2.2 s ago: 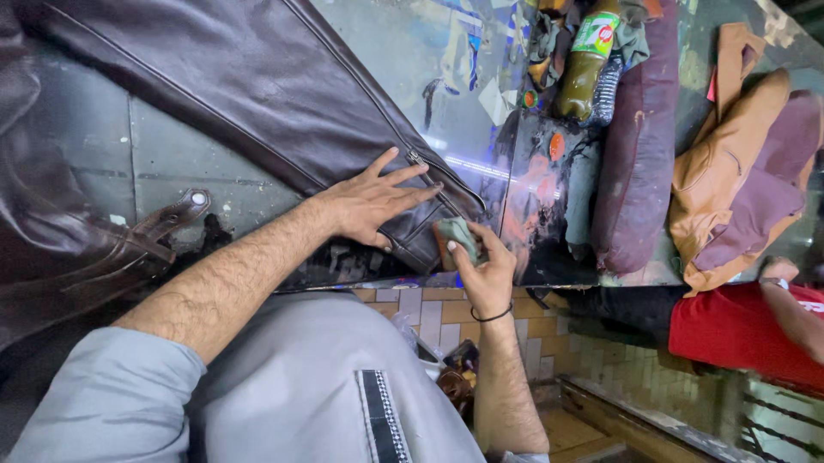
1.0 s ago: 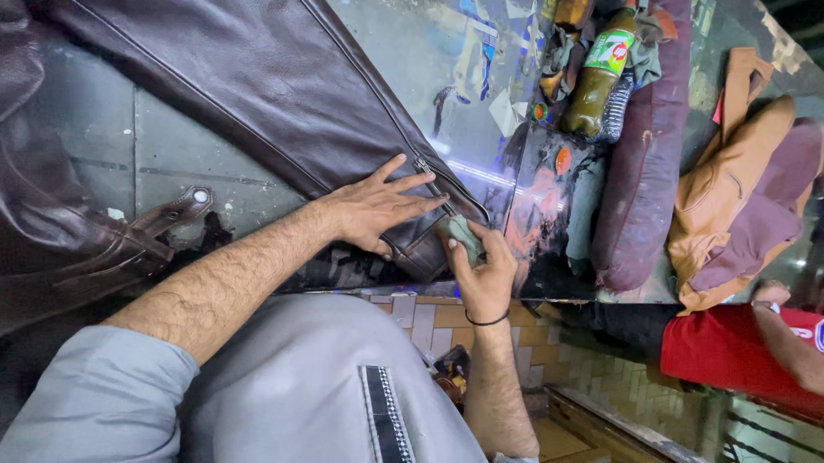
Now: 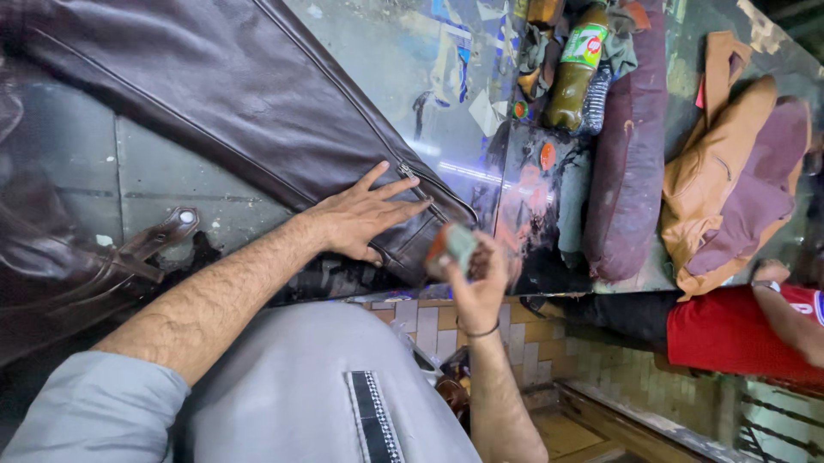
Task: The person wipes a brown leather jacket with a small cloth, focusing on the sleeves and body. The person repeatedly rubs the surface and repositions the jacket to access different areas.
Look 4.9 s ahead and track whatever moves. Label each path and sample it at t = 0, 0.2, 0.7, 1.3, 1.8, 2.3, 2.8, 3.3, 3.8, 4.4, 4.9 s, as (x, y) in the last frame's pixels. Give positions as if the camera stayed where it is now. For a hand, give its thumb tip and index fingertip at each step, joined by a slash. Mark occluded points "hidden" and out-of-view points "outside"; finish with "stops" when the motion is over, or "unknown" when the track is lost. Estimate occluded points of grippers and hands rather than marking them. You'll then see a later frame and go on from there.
brown leather jacket: (180, 96) (186, 97) (189, 100) (104, 37) (118, 27) (128, 33) (142, 52) (131, 46) (126, 32) (140, 61) (141, 67)
small grey-green cloth with orange stain: (452, 248) (439, 266) (436, 270) (482, 251) (451, 242) (437, 222) (472, 261) (456, 245) (495, 265) (431, 258) (454, 257)
left hand: (373, 267)/(427, 200) (374, 267)/(427, 202) (373, 268)/(427, 205) (377, 274)/(412, 238) (275, 165)/(313, 119) (287, 178)/(323, 131) (292, 182)/(326, 133) (289, 181)/(323, 132) (341, 181)/(363, 147) (343, 228)/(374, 191) (346, 230)/(374, 193)
right hand: (452, 257)/(473, 237) (434, 273)/(446, 258) (438, 285)/(443, 263) (480, 253)/(491, 242) (450, 248)/(466, 240) (434, 234)/(442, 212) (465, 262)/(486, 259) (454, 253)/(465, 251) (493, 262)/(507, 273) (428, 259)/(452, 258) (451, 256)/(467, 259)

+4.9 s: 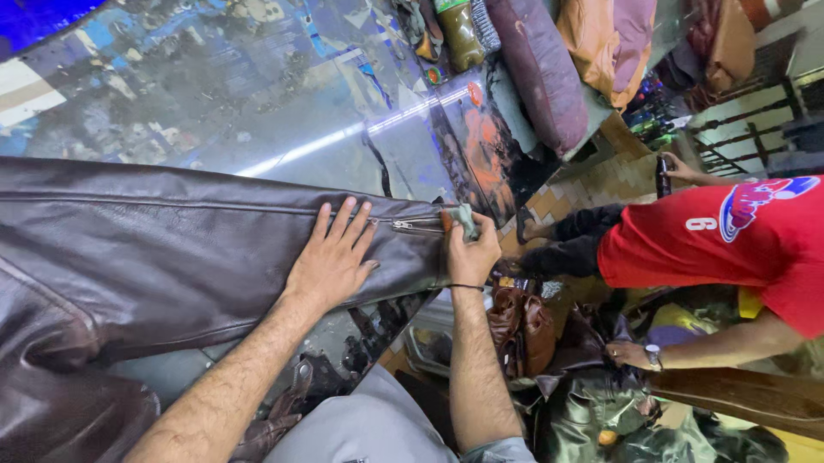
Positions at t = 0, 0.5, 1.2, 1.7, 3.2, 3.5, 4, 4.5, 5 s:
brown leather jacket: (129, 277) (120, 269) (73, 274) (66, 305) outside outside outside outside outside
small grey-green cloth with orange stain: (460, 221) (430, 225) (384, 222) (294, 213) (78, 199) outside (359, 222) (231, 231) (179, 290)
left hand: (374, 264)/(371, 222) (362, 268)/(366, 226) (217, 273)/(214, 209) (48, 267)/outside outside outside outside outside outside
right hand: (457, 222)/(470, 215) (429, 228)/(442, 212) (377, 225)/(390, 212) (289, 219)/(307, 201) (81, 212)/(83, 177) (36, 229)/(23, 190) (347, 227)/(359, 213) (242, 242)/(240, 210) (203, 277)/(165, 268)

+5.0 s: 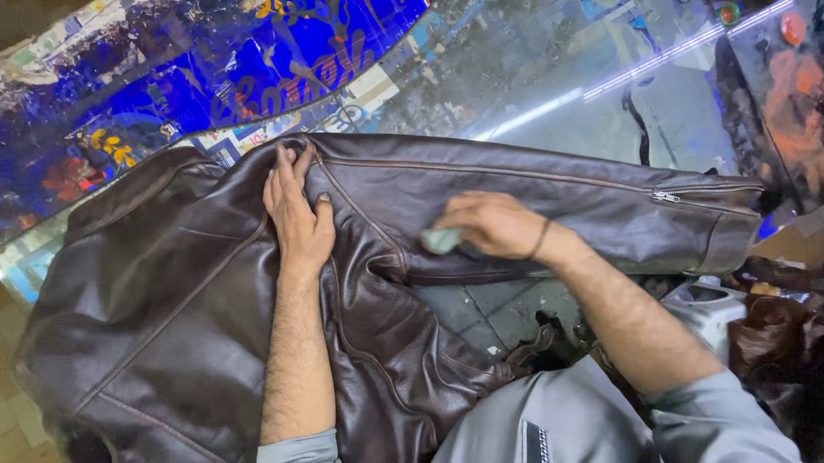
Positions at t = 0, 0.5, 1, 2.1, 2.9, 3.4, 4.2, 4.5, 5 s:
brown leather jacket: (277, 283) (303, 279) (297, 275) (409, 239) (430, 242) (423, 250) (344, 259) (306, 289) (307, 303)
small grey-green cloth with orange stain: (442, 239) (479, 187) (538, 211) (575, 249) (566, 289) (674, 282) (603, 274) (433, 276) (428, 269)
left hand: (322, 195)/(278, 143) (392, 252)/(331, 168) (390, 253)/(331, 171) (428, 255)/(428, 152) (429, 258)/(426, 159) (418, 263)/(413, 194) (402, 278)/(401, 248) (385, 276)/(395, 243) (391, 271)/(402, 246)
right hand: (458, 231)/(435, 220) (467, 213)/(469, 187) (540, 221)/(548, 202) (604, 261)/(619, 242) (604, 293)/(617, 275) (650, 284)/(671, 277) (608, 283)/(619, 264) (470, 281)/(449, 267) (467, 284)/(444, 266)

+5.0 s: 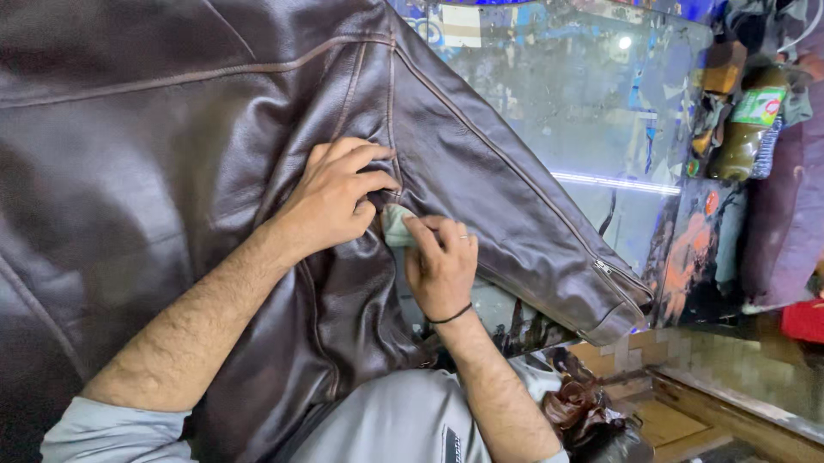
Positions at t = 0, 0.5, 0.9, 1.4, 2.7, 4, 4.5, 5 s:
brown leather jacket: (257, 186) (310, 191) (305, 189) (362, 182) (287, 173) (278, 168) (297, 168) (272, 140)
small grey-green cloth with orange stain: (398, 225) (478, 272) (558, 323) (477, 281) (465, 243) (545, 284) (489, 257) (411, 173)
left hand: (366, 206)/(391, 188) (368, 204)/(386, 193) (359, 203)/(379, 191) (332, 191)/(357, 184) (400, 226)/(439, 173) (367, 201)/(388, 187) (387, 221)/(416, 143) (354, 129)/(317, 44)
right hand: (424, 258)/(417, 229) (488, 292)/(497, 269) (554, 332)/(564, 314) (482, 305)/(496, 285) (471, 259)/(475, 235) (541, 293)/(555, 276) (487, 268)/(502, 256) (421, 189)/(433, 164)

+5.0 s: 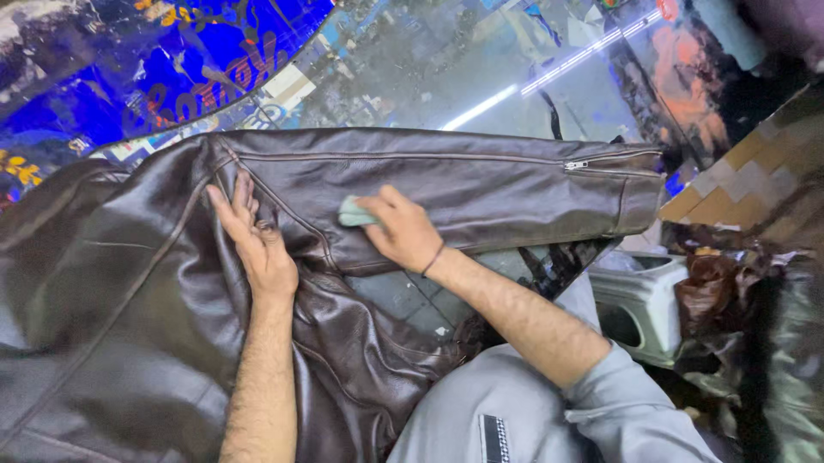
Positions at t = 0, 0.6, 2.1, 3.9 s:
brown leather jacket: (225, 277) (279, 250) (228, 255) (219, 154)
small grey-green cloth with orange stain: (357, 212) (595, 185) (662, 184) (552, 104)
left hand: (271, 226)/(211, 187) (310, 216)/(284, 171) (205, 161)/(199, 209) (155, 345)/(131, 349)
right hand: (375, 217)/(367, 192) (590, 193)/(605, 177) (663, 182)/(676, 176) (557, 110)/(562, 83)

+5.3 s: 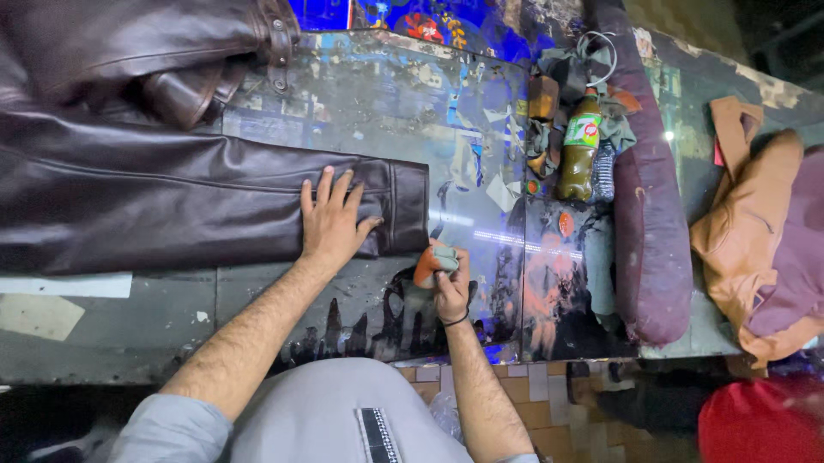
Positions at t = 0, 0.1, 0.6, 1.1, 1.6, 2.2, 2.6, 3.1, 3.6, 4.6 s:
brown leather jacket: (154, 161) (145, 173) (133, 181) (139, 182) (167, 191) (176, 195) (179, 194) (187, 197) (180, 197) (171, 202)
small grey-green cloth with orange stain: (436, 264) (434, 267) (425, 309) (472, 264) (459, 280) (433, 252) (413, 305) (468, 226) (437, 217) (414, 222)
left hand: (377, 219)/(360, 187) (377, 217)/(363, 193) (371, 222)/(367, 203) (392, 228)/(401, 221) (388, 265)/(398, 237) (382, 281)/(399, 233) (378, 287)/(403, 236) (383, 278)/(397, 239) (376, 256)/(383, 236) (368, 270)/(386, 235)
right hand: (438, 268)/(442, 249) (438, 272)/(440, 251) (433, 316)/(427, 291) (478, 270)/(473, 242) (460, 283)/(471, 267) (433, 267)/(434, 245) (422, 307)/(417, 285) (459, 233)/(468, 220) (455, 220)/(448, 202) (429, 231)/(401, 226)

